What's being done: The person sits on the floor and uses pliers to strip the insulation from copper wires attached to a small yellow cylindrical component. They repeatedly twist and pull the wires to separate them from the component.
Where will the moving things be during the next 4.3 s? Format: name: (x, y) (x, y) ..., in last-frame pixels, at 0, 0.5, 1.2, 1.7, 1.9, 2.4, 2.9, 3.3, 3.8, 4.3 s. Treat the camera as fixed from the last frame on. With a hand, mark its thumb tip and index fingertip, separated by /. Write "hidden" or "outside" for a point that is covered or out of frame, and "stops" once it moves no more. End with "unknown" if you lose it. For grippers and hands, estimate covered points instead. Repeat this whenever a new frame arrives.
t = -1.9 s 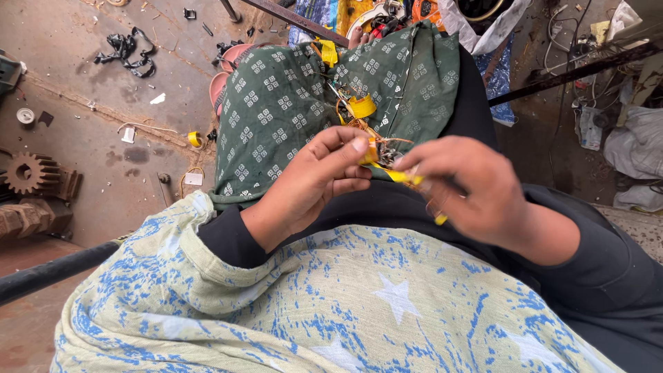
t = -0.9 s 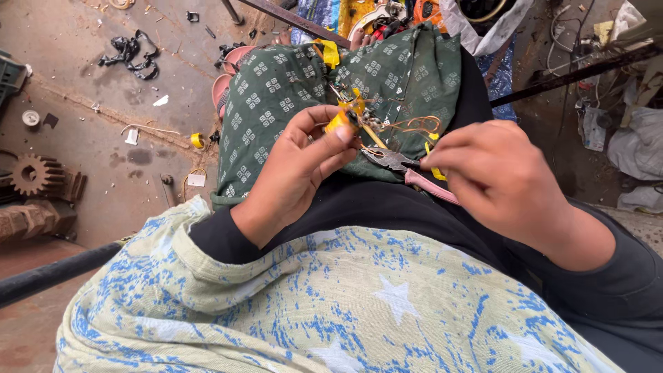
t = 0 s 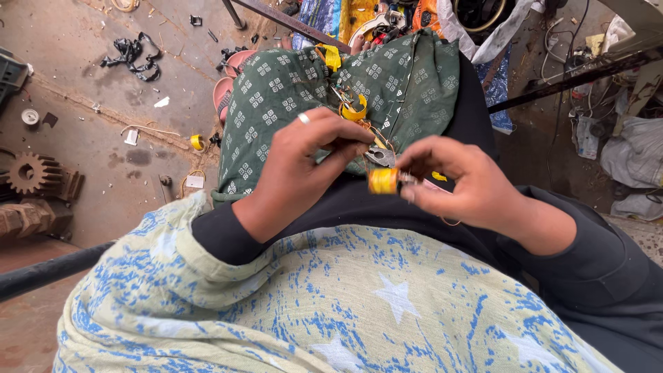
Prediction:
yellow cylindrical coil with copper wires: (383, 181) (416, 186) (436, 146) (411, 159) (417, 153) (417, 149) (409, 164) (387, 151) (378, 158) (385, 170)
left hand: (360, 150)/(367, 138) (353, 150)/(357, 138) (385, 206)/(383, 201) (390, 184)/(383, 175) (392, 182)/(384, 185) (390, 161)/(380, 158) (385, 166)/(401, 123) (384, 164)/(394, 135) (382, 168)/(383, 149) (388, 179)/(400, 158)
right hand: (412, 191)/(399, 160) (444, 183)/(416, 161) (460, 142)/(435, 128) (431, 178)/(411, 142) (424, 167)/(414, 140) (430, 148)/(414, 139) (431, 146)/(397, 165) (429, 132)/(402, 127) (393, 188)/(393, 166) (471, 150)/(452, 171)

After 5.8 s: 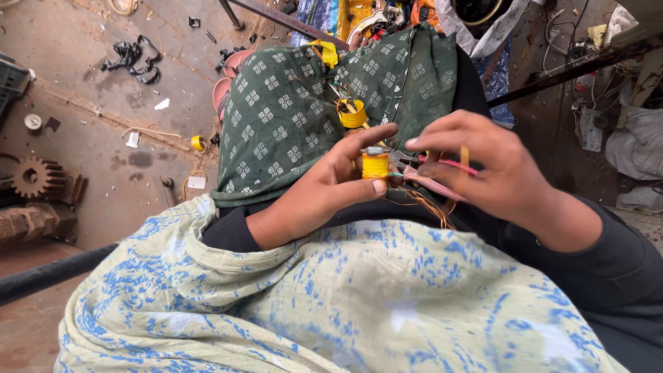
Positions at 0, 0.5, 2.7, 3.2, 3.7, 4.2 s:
yellow cylindrical coil with copper wires: (375, 165) (386, 173) (373, 143) (393, 172) (381, 166) (378, 147)
left hand: (380, 187)/(395, 129) (392, 199)/(390, 125) (365, 156)/(378, 120) (381, 182)/(367, 128) (379, 175)/(383, 145) (367, 160)/(389, 135)
right hand: (425, 172)/(418, 148) (420, 179)/(413, 162) outside (409, 163)/(379, 143) (399, 174)/(390, 165) (432, 162)/(426, 152)

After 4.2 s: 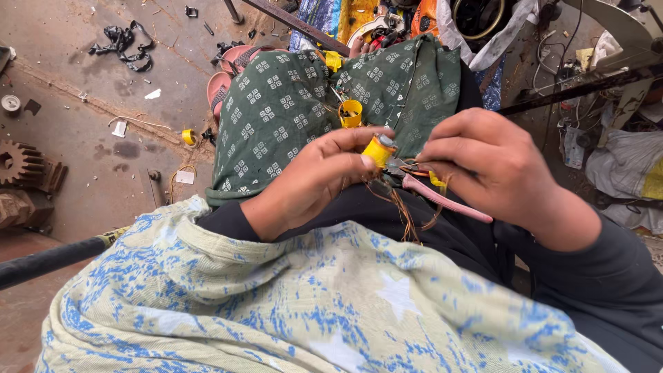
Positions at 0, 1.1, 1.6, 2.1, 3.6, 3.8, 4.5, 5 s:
yellow cylindrical coil with copper wires: (378, 151) (361, 148) (376, 155) (384, 159) (359, 157) (346, 145) (364, 167) (368, 179)
left hand: (367, 164)/(389, 140) (378, 171)/(370, 124) (386, 180)/(385, 134) (396, 180)/(392, 135) (371, 175)/(360, 140) (356, 160)/(343, 130) (376, 183)/(361, 153) (386, 201)/(376, 147)
right hand: (432, 169)/(426, 158) (416, 173)/(420, 157) (403, 177)/(396, 158) (420, 156)/(416, 153) (421, 141)/(414, 116) (482, 135)/(478, 122) (397, 177)/(387, 146) (394, 188)/(383, 160)

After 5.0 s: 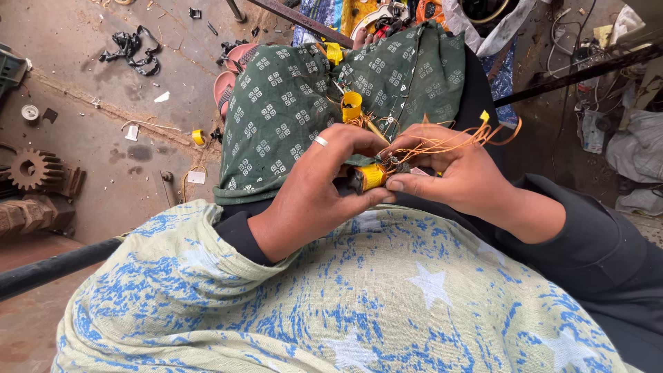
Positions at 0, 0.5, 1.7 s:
yellow cylindrical coil with copper wires: (371, 176) (375, 180) (357, 169)
left hand: (389, 198)/(377, 144) (388, 202)/(372, 169) (378, 176)/(370, 164)
right hand: (398, 185)/(387, 157) (404, 189)/(404, 166) (432, 140)/(417, 115)

